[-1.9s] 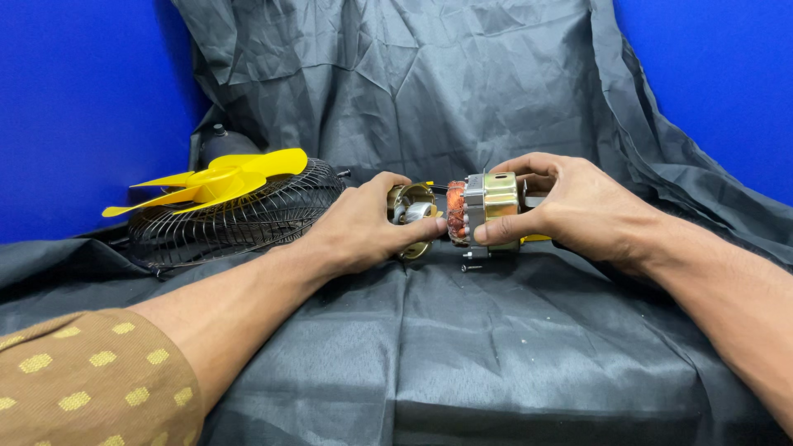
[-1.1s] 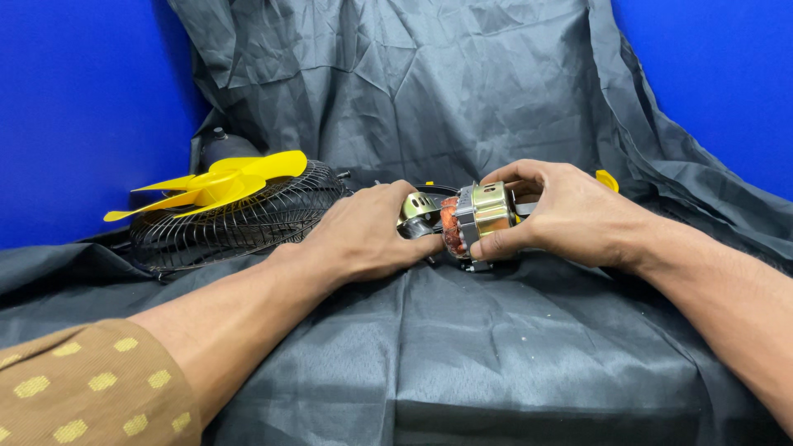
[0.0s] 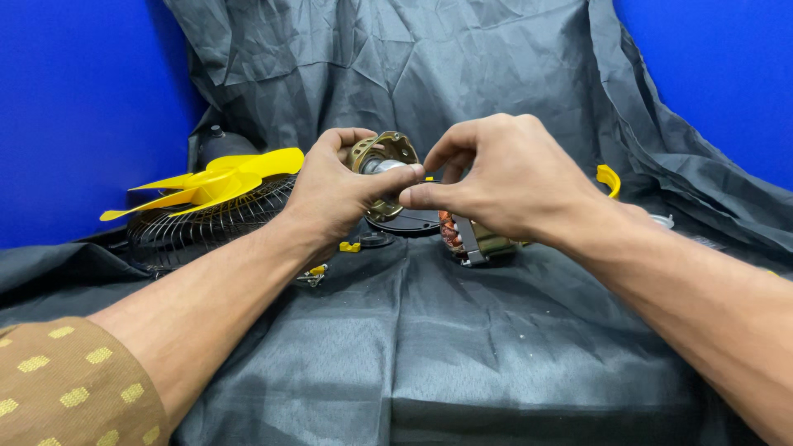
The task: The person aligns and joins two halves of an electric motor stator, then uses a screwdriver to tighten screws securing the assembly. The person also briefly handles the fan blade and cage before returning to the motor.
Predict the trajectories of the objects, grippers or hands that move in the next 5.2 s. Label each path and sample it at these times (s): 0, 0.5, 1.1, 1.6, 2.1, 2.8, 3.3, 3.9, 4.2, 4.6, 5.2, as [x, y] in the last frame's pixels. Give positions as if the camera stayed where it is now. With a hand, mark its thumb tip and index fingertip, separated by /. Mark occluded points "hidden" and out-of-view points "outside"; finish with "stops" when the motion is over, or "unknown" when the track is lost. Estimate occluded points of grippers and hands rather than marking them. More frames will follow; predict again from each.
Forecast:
motor stator with copper windings and brass housing: [477, 238] [477, 238] [477, 238] [477, 238] [479, 220] [450, 201] [453, 195] [458, 225] [456, 220] [458, 219] [470, 224]
brass motor end cap with rotor: [383, 171] [381, 185] [386, 174] [380, 177] [375, 216] [392, 228] stops
left hand: [414, 177]/[374, 136] [385, 178]/[374, 140] [363, 170]/[353, 119] [395, 182]/[360, 127] [393, 198]/[376, 175] [399, 186]/[392, 146] [420, 251]/[423, 147] [426, 245]/[427, 208] [425, 242]/[428, 223] stops
right hand: [417, 201]/[441, 170] [402, 201]/[419, 184] [413, 164]/[435, 199] [441, 155]/[441, 176] [471, 259]/[477, 179] [454, 236]/[460, 166] [464, 200]/[464, 166] [462, 197]/[462, 203] [449, 197]/[464, 207] [470, 211]/[507, 197] [606, 213]/[625, 229]

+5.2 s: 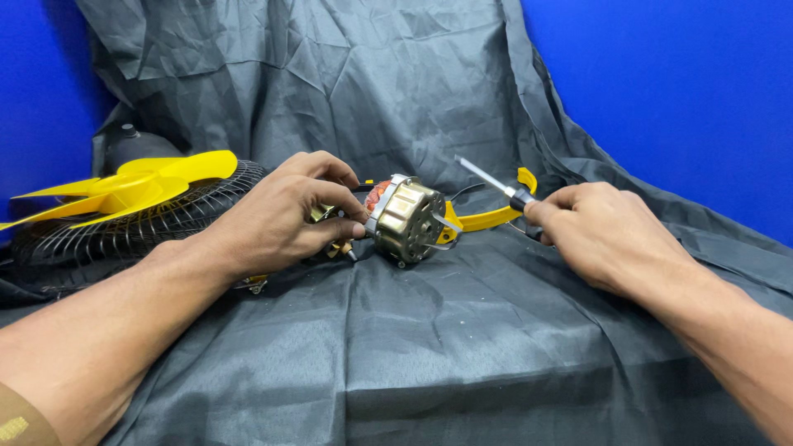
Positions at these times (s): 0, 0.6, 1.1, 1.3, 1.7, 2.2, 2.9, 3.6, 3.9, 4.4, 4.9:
motor stator with copper windings and brass housing: [404, 218] [405, 218] [398, 210] [399, 210] [398, 211] [404, 211] [394, 211] [386, 211] [392, 211] stops
black-handled screwdriver: [523, 201] [501, 250] [491, 244] [494, 239] [496, 243] [499, 245] [501, 235] [502, 224] stops
left hand: [359, 236]/[364, 219] [362, 246]/[366, 222] [363, 226]/[359, 211] [364, 223]/[359, 208] [366, 224]/[365, 207] [369, 226]/[367, 209] [366, 216]/[363, 201] [353, 211]/[356, 195] [356, 211]/[363, 192] stops
right hand: [526, 209]/[542, 223] [522, 255]/[529, 268] [503, 248]/[515, 276] [502, 241]/[517, 271] [507, 243]/[521, 274] [508, 244]/[522, 275] [512, 218]/[527, 264] [512, 212]/[525, 248] [506, 206]/[521, 244] [509, 208]/[525, 251] [501, 209]/[534, 245]

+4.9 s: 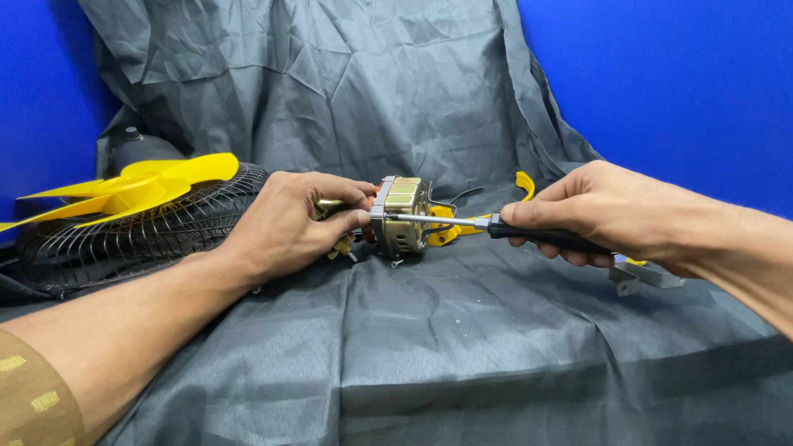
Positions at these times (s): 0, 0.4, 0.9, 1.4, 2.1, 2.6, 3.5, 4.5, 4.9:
right hand: [503, 213]/[535, 249] [499, 211]/[535, 251] [493, 223]/[512, 245] [499, 214]/[519, 242] [508, 237]/[517, 235] [509, 248]/[519, 230] [510, 237]/[523, 244] [502, 246]/[518, 244] [491, 239]/[502, 241]

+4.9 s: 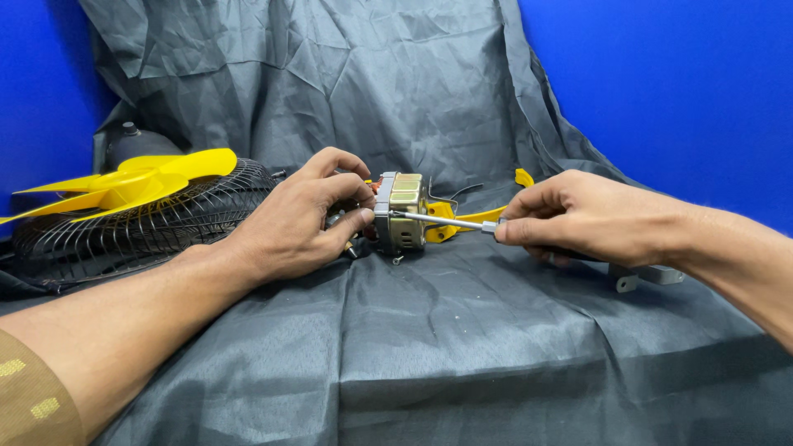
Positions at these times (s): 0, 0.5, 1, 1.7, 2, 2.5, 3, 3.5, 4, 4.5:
black-handled screwdriver: [501, 229] [500, 222] [501, 220] [500, 232] [498, 228] [492, 227] [487, 221] [459, 194] [479, 210] [473, 193]
right hand: [491, 237]/[503, 239] [485, 237]/[492, 226] [489, 240]/[498, 223] [486, 255]/[485, 232] [480, 252]/[480, 218] [477, 242]/[481, 224] [466, 218]/[470, 214] [438, 194]/[439, 186] [459, 210]/[466, 201] [454, 192]/[458, 189]

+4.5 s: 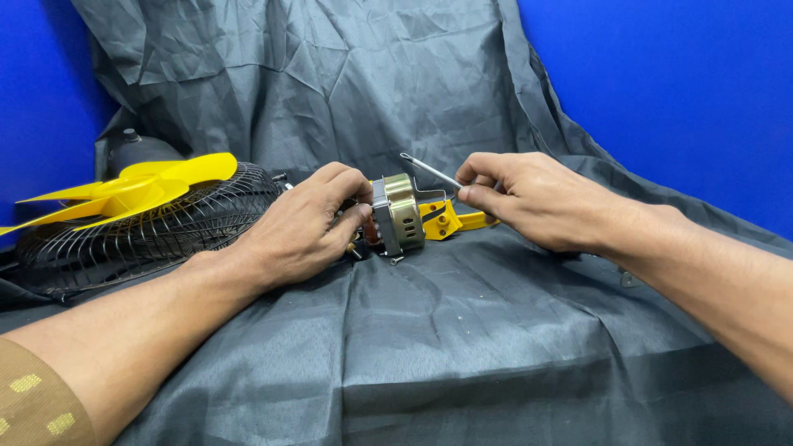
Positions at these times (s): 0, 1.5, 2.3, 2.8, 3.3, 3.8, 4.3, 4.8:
black-handled screwdriver: [472, 193] [480, 209] [482, 196] [492, 198] [438, 178] [447, 176] [447, 179] [446, 187]
left hand: [365, 210]/[364, 198] [367, 211]/[368, 199] [365, 203]/[364, 197] [366, 204]/[365, 198] [370, 218]/[369, 203] [373, 208]/[369, 200] [373, 214]/[369, 195] [379, 219]/[372, 196]
right hand: [453, 193]/[457, 190] [462, 215]/[464, 198] [460, 208]/[456, 192] [466, 209]/[469, 193] [397, 211]/[400, 172] [401, 211]/[406, 182] stops

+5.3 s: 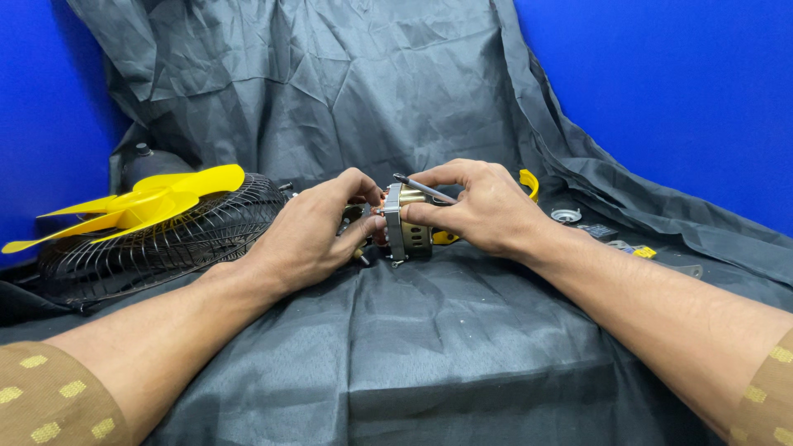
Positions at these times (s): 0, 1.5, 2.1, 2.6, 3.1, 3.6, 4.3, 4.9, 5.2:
left hand: [380, 219]/[371, 199] [382, 217]/[374, 203] [378, 213]/[376, 202] [382, 212]/[376, 198] [384, 214]/[373, 186] [382, 219]/[373, 198] [379, 201]/[378, 198] [354, 254]/[354, 244] [349, 254]/[359, 243]

